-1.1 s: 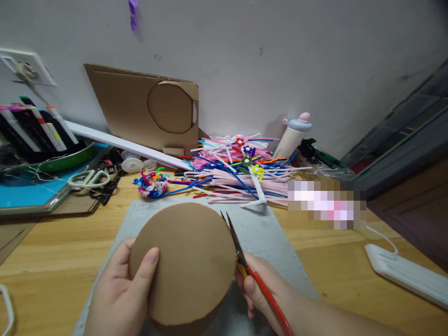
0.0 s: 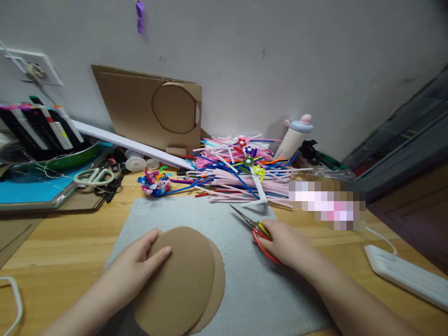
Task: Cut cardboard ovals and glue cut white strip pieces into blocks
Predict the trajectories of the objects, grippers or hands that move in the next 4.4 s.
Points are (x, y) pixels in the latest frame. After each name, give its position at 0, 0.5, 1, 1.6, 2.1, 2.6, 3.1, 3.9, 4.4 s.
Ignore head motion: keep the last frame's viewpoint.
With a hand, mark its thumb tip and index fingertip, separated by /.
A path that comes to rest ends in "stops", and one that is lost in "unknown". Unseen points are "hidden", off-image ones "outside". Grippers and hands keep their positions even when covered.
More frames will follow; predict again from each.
red and yellow scissors: (258, 231) (253, 228) (264, 216) stops
brown cardboard oval: (175, 281) (188, 286) (191, 280) (206, 242) (210, 242) (211, 238) (227, 227) (254, 244) (235, 257)
brown cardboard oval: (214, 285) (214, 285) (214, 285) (202, 247) (208, 246) (186, 248) (166, 250) (167, 262) (172, 264)
left hand: (173, 246)/(169, 252) (179, 257)/(174, 252) (174, 269)/(174, 252) (175, 248)/(175, 232) (197, 263)/(169, 222) (186, 240)/(189, 246) (155, 226)/(146, 242) (152, 232)/(155, 224) (173, 264)/(176, 227)
right hand: (256, 236)/(263, 238) (255, 236)/(255, 232) (234, 265)/(223, 240) (239, 246)/(231, 239) (230, 249)/(225, 237) (231, 237)/(227, 224) (244, 224)/(242, 218) (260, 223)/(256, 215) (240, 250)/(234, 226)

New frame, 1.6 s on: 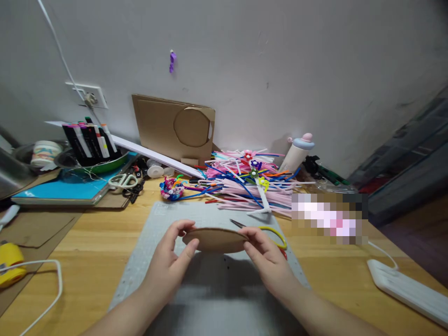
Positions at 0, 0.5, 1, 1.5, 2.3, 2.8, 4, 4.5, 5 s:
brown cardboard oval: (216, 240) (220, 241) (221, 238) (235, 231) (259, 250) (241, 259) stops
brown cardboard oval: (216, 238) (220, 239) (202, 240) (186, 241) (184, 254) stops
long white strip: (140, 149) (140, 149) (140, 149) (140, 149) (140, 149) (140, 149) (140, 149) (135, 145) (138, 140)
left hand: (194, 238)/(194, 226) (210, 255)/(188, 219) (202, 234)/(203, 241) (177, 221)/(169, 235) (172, 228)/(173, 222) (188, 257)/(190, 226) (156, 169)/(152, 165) (155, 143)/(155, 144) (162, 144)/(162, 145)
right hand: (245, 241)/(238, 236) (238, 244)/(234, 234) (239, 235)/(235, 225) (250, 226)/(248, 222) (265, 228)/(261, 222) (246, 250)/(241, 229) (234, 265)/(227, 240) (238, 251)/(230, 241) (237, 251)/(229, 242)

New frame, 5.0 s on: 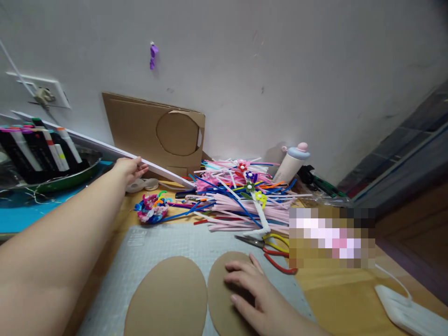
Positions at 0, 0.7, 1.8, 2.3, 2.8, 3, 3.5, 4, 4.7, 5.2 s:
brown cardboard oval: (167, 301) (167, 301) (167, 301) (167, 301) (167, 301) (167, 301) (167, 301) (167, 301) (166, 331) (166, 327)
long white strip: (112, 148) (119, 145) (201, 179) (284, 230) (281, 317) (300, 295) (329, 307) (300, 285) (299, 289) (297, 298)
left hand: (142, 154)/(142, 155) (129, 133)/(132, 137) (286, 212)/(258, 205) outside outside/(144, 335) unknown
right hand: (236, 300)/(224, 285) (237, 305)/(224, 289) (299, 267)/(284, 223) (360, 223)/(342, 215) unknown

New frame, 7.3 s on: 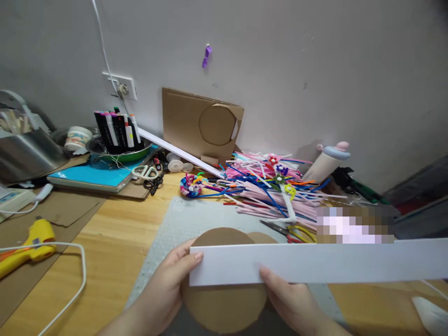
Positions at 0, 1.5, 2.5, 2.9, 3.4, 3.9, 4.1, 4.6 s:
brown cardboard oval: (225, 281) (233, 268) (222, 247) (219, 249) (233, 269) (233, 267) stops
long white strip: (326, 263) (333, 262) (322, 258) (328, 260) (328, 262) (336, 259) stops
left hand: (207, 253)/(212, 244) (211, 264)/(222, 236) (197, 254)/(203, 220) (193, 251)/(203, 224) (203, 276)/(218, 231) (202, 273)/(215, 231) stops

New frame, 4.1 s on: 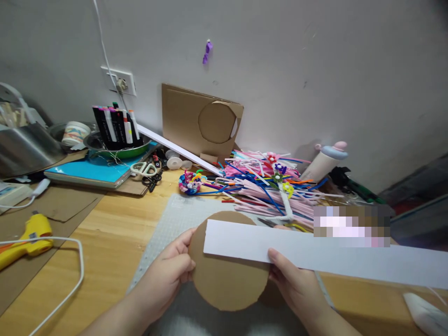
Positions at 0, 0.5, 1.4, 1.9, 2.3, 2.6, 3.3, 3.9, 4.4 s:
brown cardboard oval: (230, 262) (231, 260) (232, 261) (228, 273) (224, 281) (224, 281) (227, 275) stops
left hand: (199, 268)/(213, 226) (200, 266)/(213, 226) (200, 267)/(214, 226) (202, 257)/(212, 233) (209, 254)/(214, 234) (208, 252)/(213, 235) (200, 277)/(220, 233) stops
right hand: (271, 246)/(274, 230) (273, 246)/(274, 230) (274, 248)/(278, 228) (268, 255)/(268, 259) (266, 260)/(262, 249) (264, 261)/(262, 247) (272, 254)/(268, 241) stops

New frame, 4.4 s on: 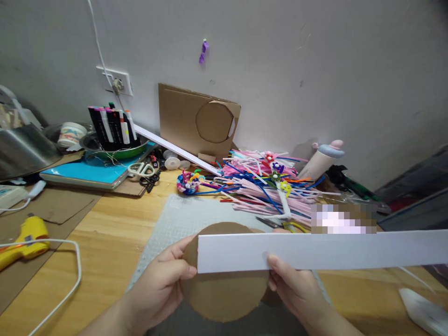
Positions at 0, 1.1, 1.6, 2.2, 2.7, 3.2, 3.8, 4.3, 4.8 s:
red and yellow scissors: (286, 226) (286, 226) (286, 226) (286, 226) (291, 235) (293, 239) (298, 279) (279, 269) (278, 263)
brown cardboard oval: (225, 273) (225, 273) (222, 275) (212, 315) (216, 310) (220, 305) (215, 283) (218, 289) (212, 271)
long white strip: (327, 251) (328, 251) (325, 247) (311, 250) (285, 233) (288, 195) (265, 169) (298, 176) (339, 159)
left hand: (199, 275)/(216, 232) (200, 276)/(216, 234) (203, 260)/(217, 232) (219, 289)/(218, 282) (217, 285)/(217, 286) (214, 271)/(216, 265) (203, 256)/(209, 239) (210, 268)/(217, 254) (207, 270)/(214, 261)
right hand: (270, 252)/(265, 240) (272, 252)/(270, 235) (262, 250)/(266, 266) (248, 276)/(246, 268) (283, 272)/(277, 269) (306, 252)/(294, 243) (301, 314)/(283, 275) (276, 303)/(276, 256) (275, 289)/(278, 247)

